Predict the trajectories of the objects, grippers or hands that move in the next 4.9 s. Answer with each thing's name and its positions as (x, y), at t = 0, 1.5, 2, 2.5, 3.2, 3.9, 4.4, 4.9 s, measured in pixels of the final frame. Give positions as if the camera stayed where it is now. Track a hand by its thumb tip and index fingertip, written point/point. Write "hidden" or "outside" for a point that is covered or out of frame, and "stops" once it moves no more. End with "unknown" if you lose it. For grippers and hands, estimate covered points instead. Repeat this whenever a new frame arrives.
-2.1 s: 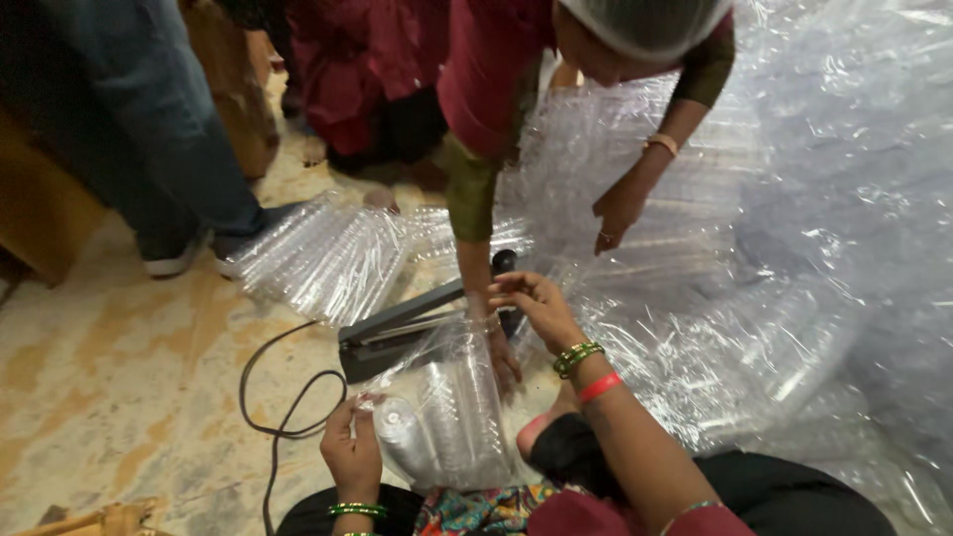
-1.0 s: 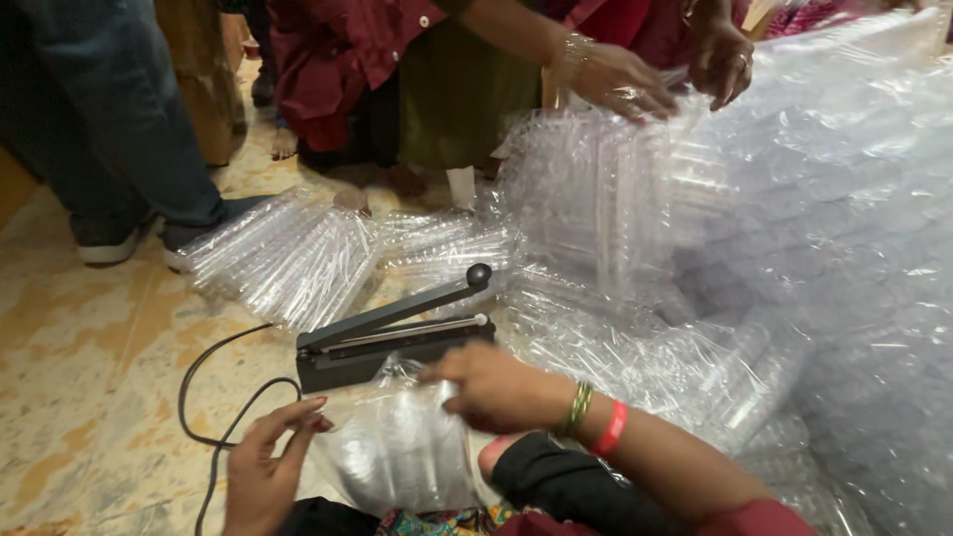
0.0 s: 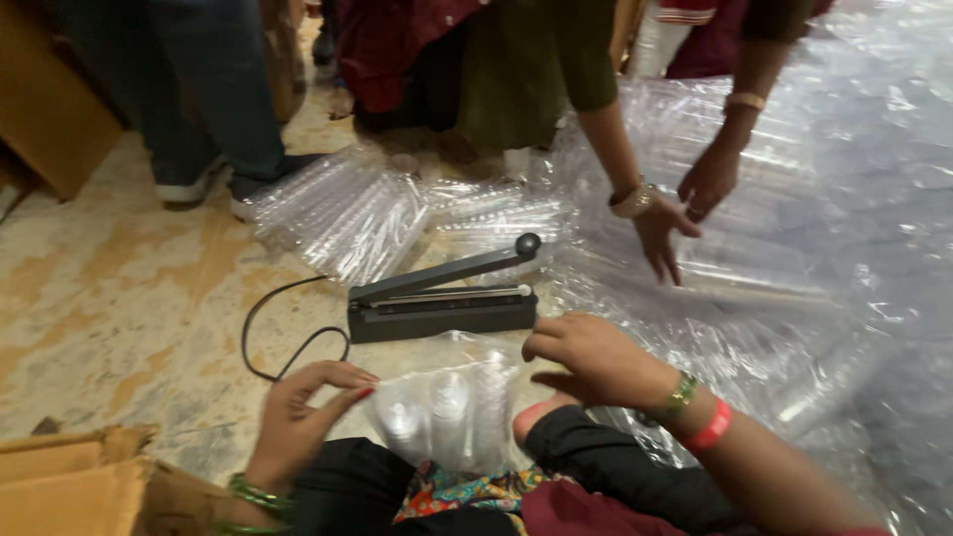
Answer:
black heat sealer: (442, 305) (456, 315) (462, 322) (459, 325) (394, 360) (382, 343) stops
clear bag of stacked plastic cups: (447, 405) hidden hidden hidden (499, 432) (487, 434) (479, 426) (483, 414)
left hand: (363, 394)/(364, 390) (385, 350)/(367, 298) (387, 358)/(379, 309) (381, 369)/(369, 327) (317, 416)/(289, 367) (432, 409)/(432, 405) (408, 396)/(413, 377) (398, 381)/(413, 374)

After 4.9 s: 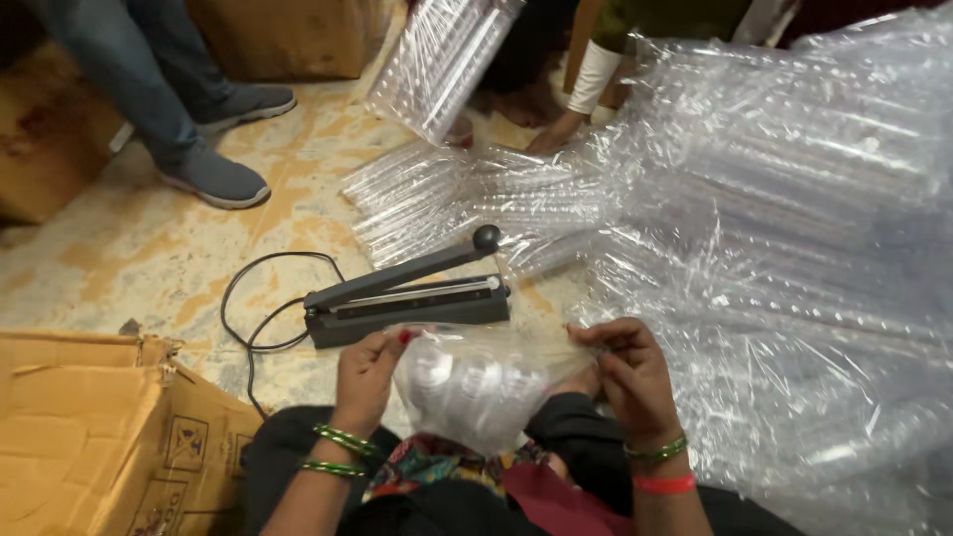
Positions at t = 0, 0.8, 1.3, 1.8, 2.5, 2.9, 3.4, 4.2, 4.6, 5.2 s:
clear bag of stacked plastic cups: (476, 387) (575, 365) (468, 382) (463, 378) (463, 387) (459, 386) (468, 386) (461, 329) (385, 202) hidden
left hand: (402, 340)/(418, 336) (540, 236)/(528, 237) (407, 278)/(389, 283) (415, 275)/(401, 278) (413, 292)/(401, 294) (440, 376)/(394, 361) (455, 368)/(429, 368) (427, 375)/(423, 329) (370, 345)/(377, 347) (410, 340)/(407, 340)
right hand: (588, 364)/(592, 337) (604, 411)/(599, 407) (501, 395)/(492, 389) (528, 299)/(536, 288) (511, 257)/(514, 264) (512, 255)/(519, 261) (506, 250)/(523, 261) (510, 388)/(515, 333) (393, 165)/(414, 175) (429, 193)/(441, 184)

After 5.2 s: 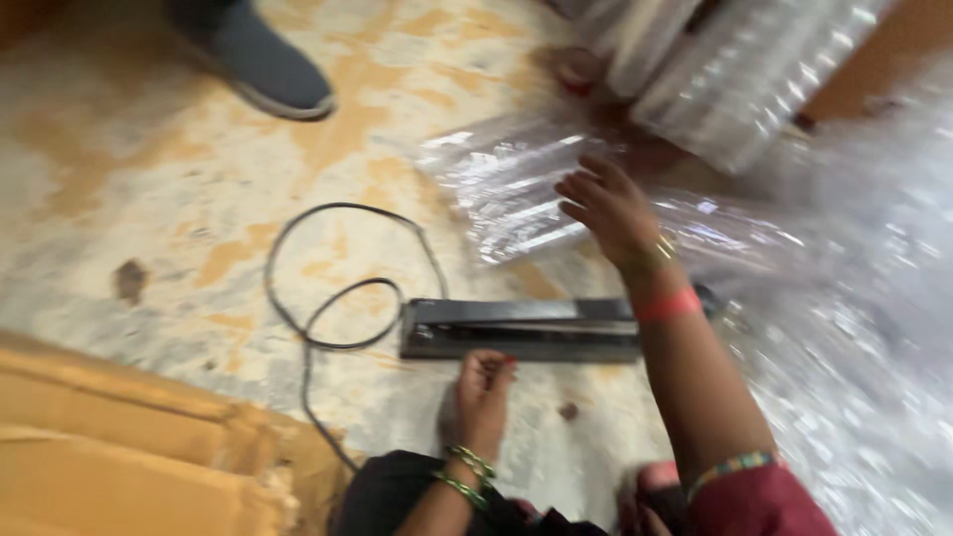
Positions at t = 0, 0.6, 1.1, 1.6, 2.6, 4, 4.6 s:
clear bag of stacked plastic cups: (499, 153) (499, 153) (518, 153) (515, 154) outside (697, 442) (580, 437)
left hand: (509, 361)/(503, 360) (549, 432)/(538, 419) (579, 467)/(571, 450) unknown
right hand: (587, 181)/(590, 165) (710, 272)/(720, 214) (613, 164)/(631, 118) (614, 130)/(618, 116) outside (708, 484)/(680, 470) (592, 447)/(587, 419)

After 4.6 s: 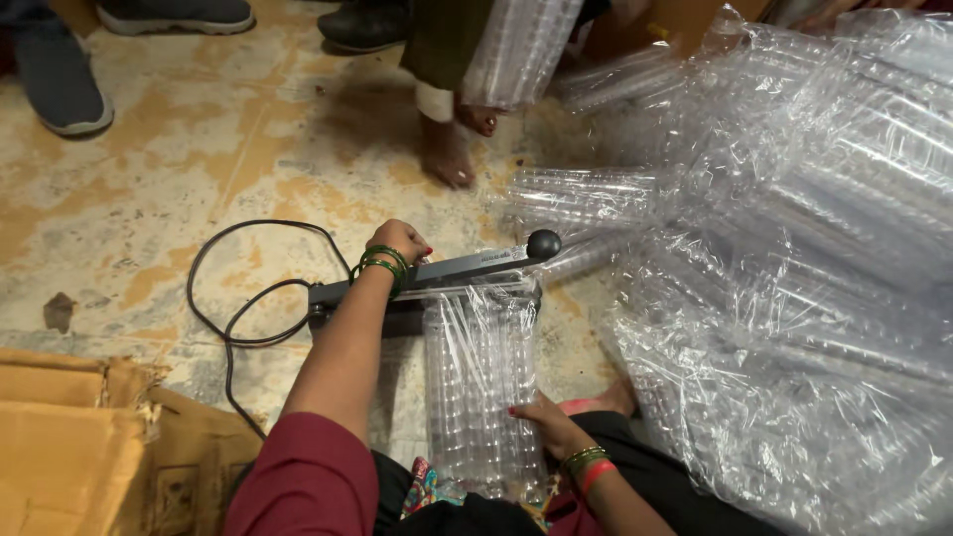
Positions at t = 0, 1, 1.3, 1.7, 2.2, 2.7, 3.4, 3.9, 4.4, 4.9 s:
clear bag of stacked plastic cups: (484, 390) (494, 393) (491, 393) (489, 389) (490, 391) (494, 376) (503, 342) (579, 208) (547, 113) (572, 115)
left hand: (435, 248)/(430, 252) (432, 283)/(415, 282) (428, 282)/(420, 285) (439, 261)/(422, 246) (482, 391)/(413, 353) (490, 384)/(460, 346) (437, 347)/(433, 332) (461, 355)/(457, 353) (492, 414)/(494, 410) (488, 423)/(488, 412)
right hand: (511, 405)/(510, 384) (546, 254)/(540, 266) (538, 255)/(541, 262) (534, 253)/(542, 262) (523, 240)/(538, 251) (531, 379)/(544, 349) (556, 390)/(549, 350) (616, 188)/(600, 193) (591, 69)/(580, 72) (610, 178)/(582, 153)

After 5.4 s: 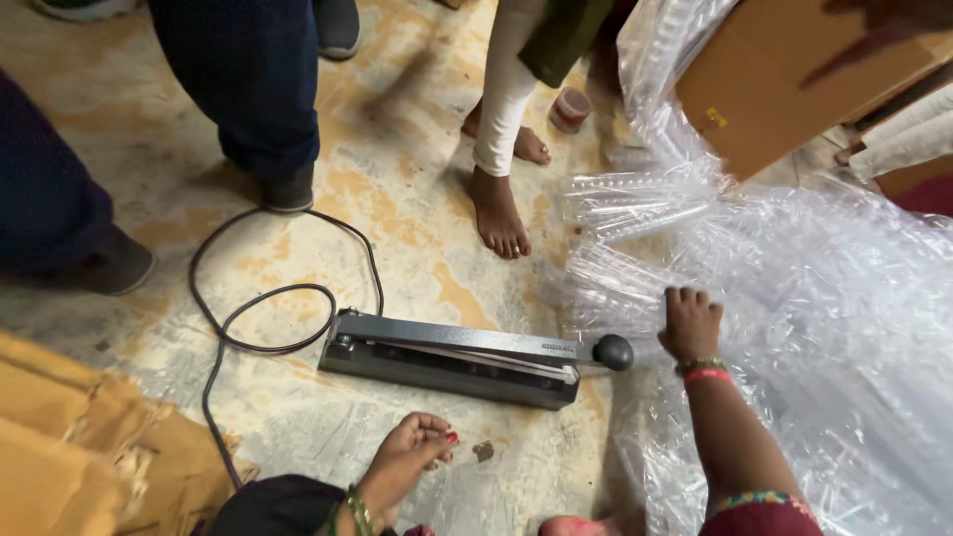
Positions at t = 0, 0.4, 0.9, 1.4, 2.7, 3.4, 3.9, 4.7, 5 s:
clear bag of stacked plastic cups: hidden (809, 302) (706, 431) (558, 498) outside (578, 489) (554, 486) (478, 465) (481, 473)
left hand: (448, 441)/(445, 430) (460, 420)/(453, 414) (511, 290)/(571, 322) (635, 340)/(645, 312) outside/(472, 520) (630, 329)/(608, 324) (579, 319)/(563, 317) (455, 292)/(435, 288) (473, 293)/(456, 293)
right hand: (675, 324)/(670, 294) (776, 265)/(758, 226) (773, 509)/(738, 511) (613, 523)/outside outside (563, 531)/(564, 497) outside/(569, 523) (518, 483)/(507, 475) (542, 458)/(548, 437)

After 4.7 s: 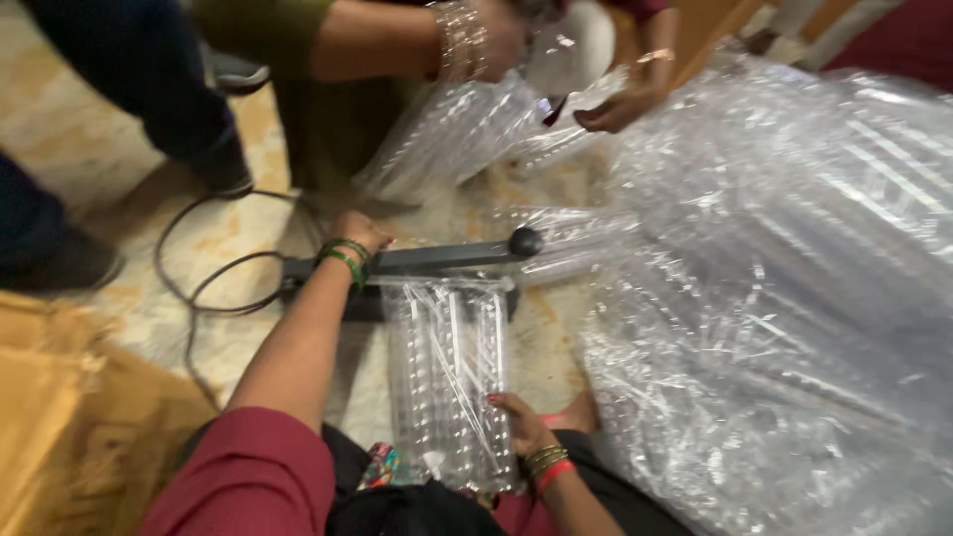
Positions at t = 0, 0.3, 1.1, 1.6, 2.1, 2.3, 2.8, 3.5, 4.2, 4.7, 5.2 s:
clear bag of stacked plastic cups: (450, 383) (447, 384) (455, 391) (455, 388) (451, 389) (451, 383) (449, 373) (681, 336) (646, 62) hidden hidden
left hand: (401, 237)/(384, 238) (418, 235)/(403, 238) (403, 264)/(392, 271) (400, 263)/(389, 271) (396, 260)/(385, 269) (401, 262)/(379, 247) (427, 379)/(383, 366) (467, 423)/(448, 394) (467, 439)/(460, 429) (461, 458)/(454, 444) (449, 461)/(436, 440)
right hand: (492, 394)/(484, 391) (507, 367)/(513, 350) (522, 255)/(527, 269) (518, 252)/(532, 267) (519, 252)/(530, 265) (517, 246)/(527, 259) (522, 272)/(535, 281) (706, 375)/(710, 353) (632, 55)/(652, 60) (598, 221)/(592, 221) (555, 256)/(559, 241)

